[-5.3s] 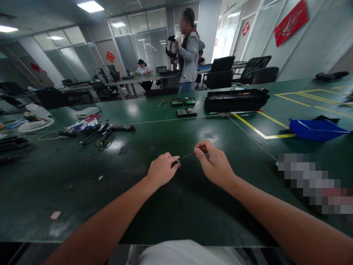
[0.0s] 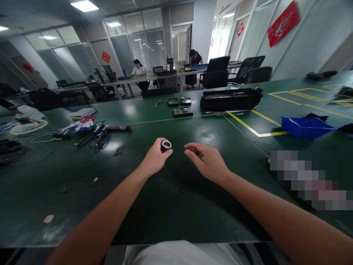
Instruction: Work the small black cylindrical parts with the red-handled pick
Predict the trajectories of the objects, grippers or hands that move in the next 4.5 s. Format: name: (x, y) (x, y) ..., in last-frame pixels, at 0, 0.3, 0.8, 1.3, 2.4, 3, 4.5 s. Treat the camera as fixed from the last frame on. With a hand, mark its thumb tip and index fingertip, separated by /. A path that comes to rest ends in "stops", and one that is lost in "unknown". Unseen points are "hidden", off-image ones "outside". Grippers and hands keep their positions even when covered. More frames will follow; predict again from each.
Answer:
black cylinder with silver rim: (165, 146) (171, 157) (172, 156) (171, 158) stops
red-handled pick: (191, 149) (191, 154) (190, 150) (186, 154) (190, 155) (187, 155) (187, 153)
left hand: (171, 151)/(169, 144) (174, 162)/(178, 154) stops
right hand: (187, 152)/(185, 149) (193, 148)/(191, 150) (193, 146)/(191, 147) (187, 150)/(198, 158) (192, 148)/(186, 144) (190, 153)/(188, 148) (189, 149)/(191, 149)

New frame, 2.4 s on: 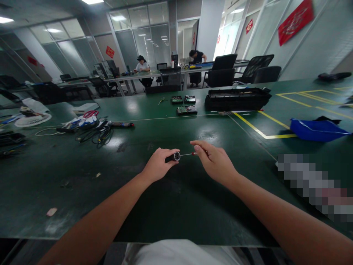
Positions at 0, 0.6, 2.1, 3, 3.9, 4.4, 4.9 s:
right hand: (196, 147)/(189, 143) (194, 152)/(192, 147) (193, 148)/(194, 149) (192, 149)/(195, 150) (193, 149)/(195, 150) (192, 150)/(195, 150) (195, 149)/(192, 147)

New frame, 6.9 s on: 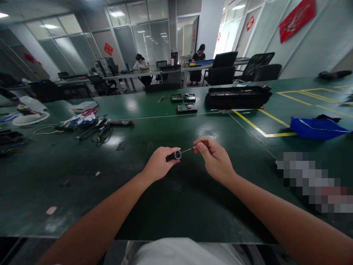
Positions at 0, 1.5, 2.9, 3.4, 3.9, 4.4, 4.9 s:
right hand: (197, 143)/(194, 145) (196, 146)/(191, 149) (203, 136)/(201, 142) (200, 138)/(197, 142) (197, 140)/(196, 144) (198, 141)/(196, 143) (196, 144)/(194, 149)

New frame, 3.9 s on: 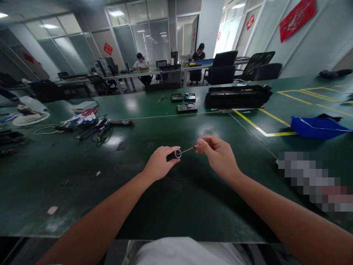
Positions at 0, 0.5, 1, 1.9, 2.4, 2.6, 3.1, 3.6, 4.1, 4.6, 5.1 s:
right hand: (197, 140)/(196, 143) (198, 140)/(197, 142) (197, 143)/(195, 149) (199, 142)/(197, 147) (199, 142)/(197, 147) (199, 142)/(197, 147) (198, 147)/(194, 143) (196, 149)/(190, 141) (196, 147)/(195, 139) (195, 147)/(191, 149) (197, 147)/(195, 145)

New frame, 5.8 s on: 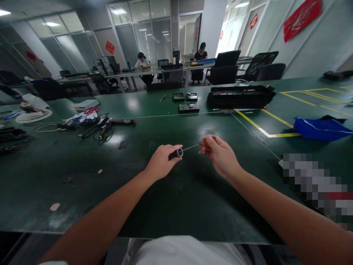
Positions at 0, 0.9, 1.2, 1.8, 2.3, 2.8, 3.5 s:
black cylinder with silver rim: (176, 153) (175, 154) (175, 154) (174, 154) (175, 154) (175, 154) (171, 148)
red-handled pick: (198, 144) (195, 147) (196, 148) (196, 149) (195, 151) (195, 147) (201, 137)
right hand: (205, 135)/(203, 140) (199, 143)/(196, 144) (199, 142)/(195, 142) (200, 144)/(195, 139) (198, 145)/(195, 140) (200, 141)/(200, 144) (205, 135)/(204, 134)

